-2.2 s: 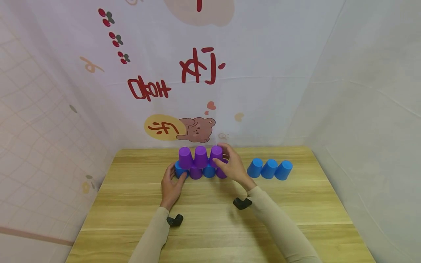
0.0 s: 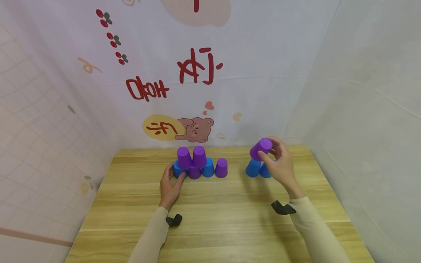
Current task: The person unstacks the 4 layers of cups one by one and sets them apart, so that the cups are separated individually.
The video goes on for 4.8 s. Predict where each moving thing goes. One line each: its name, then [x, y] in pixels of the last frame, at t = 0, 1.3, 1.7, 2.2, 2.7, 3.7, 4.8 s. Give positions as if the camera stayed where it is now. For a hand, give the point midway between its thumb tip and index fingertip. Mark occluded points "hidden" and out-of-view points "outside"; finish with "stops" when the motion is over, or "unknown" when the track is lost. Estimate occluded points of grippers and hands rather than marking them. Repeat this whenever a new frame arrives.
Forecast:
purple plastic cup: [261, 149] [303, 155] [303, 159] [300, 164] [297, 167] stops
right hand: [264, 146] [308, 151] [310, 155] [304, 160] [301, 163] [299, 165] [293, 154]

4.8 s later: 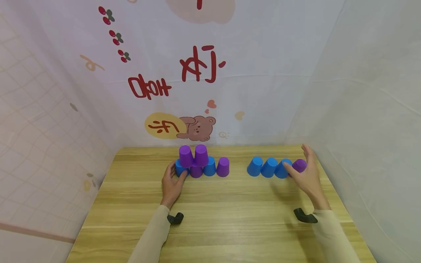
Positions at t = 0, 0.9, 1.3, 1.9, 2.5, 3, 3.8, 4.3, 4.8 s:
purple plastic cup: [201, 155] [201, 155] [201, 155] [201, 155] [201, 155] [201, 154] [203, 154] [211, 157] [225, 161]
right hand: [296, 154] [241, 153] [223, 151] [207, 150] [201, 150] [199, 151] [201, 152] [211, 154] [226, 158]

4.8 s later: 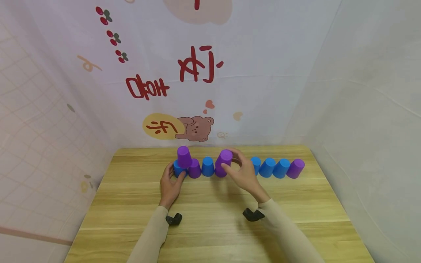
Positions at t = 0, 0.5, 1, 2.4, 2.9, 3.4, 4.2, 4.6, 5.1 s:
purple plastic cup: [224, 161] [239, 165] [256, 170] [255, 179] stops
right hand: [224, 159] [240, 164] [258, 168] [258, 177] [257, 178] [257, 178] [260, 180] [263, 179] [255, 171]

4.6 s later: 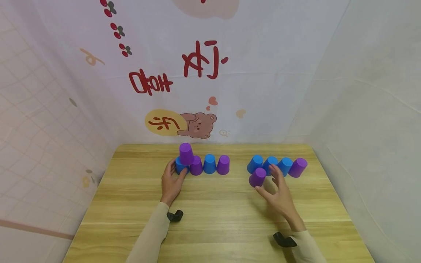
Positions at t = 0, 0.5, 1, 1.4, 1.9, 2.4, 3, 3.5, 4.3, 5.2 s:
purple plastic cup: [186, 153] [186, 153] [186, 153] [186, 153] [186, 153] [186, 153] [186, 153] [186, 153] [188, 152] [199, 151]
right hand: [266, 178] [258, 169] [243, 158] [228, 150] [208, 145] [195, 145] [187, 148] [184, 148] [186, 148] [199, 147]

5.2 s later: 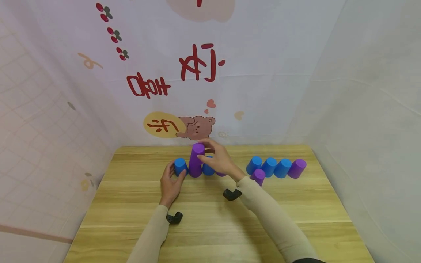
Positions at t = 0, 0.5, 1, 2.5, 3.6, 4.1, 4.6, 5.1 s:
purple plastic cup: [197, 154] [211, 151] [224, 151] [277, 163] [276, 174] [273, 177] stops
right hand: [197, 150] [212, 147] [226, 148] [285, 161] [281, 172] [278, 176] stops

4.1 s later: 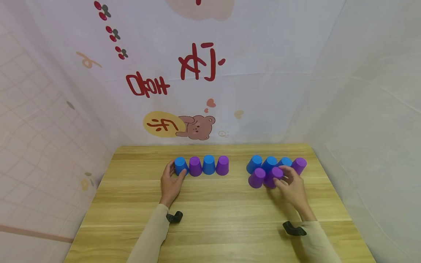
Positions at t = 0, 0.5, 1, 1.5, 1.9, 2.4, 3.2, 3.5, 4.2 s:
right hand: [278, 175] [276, 176] [276, 177] [277, 176] [278, 176] [283, 178] [271, 166] [257, 164] [232, 161]

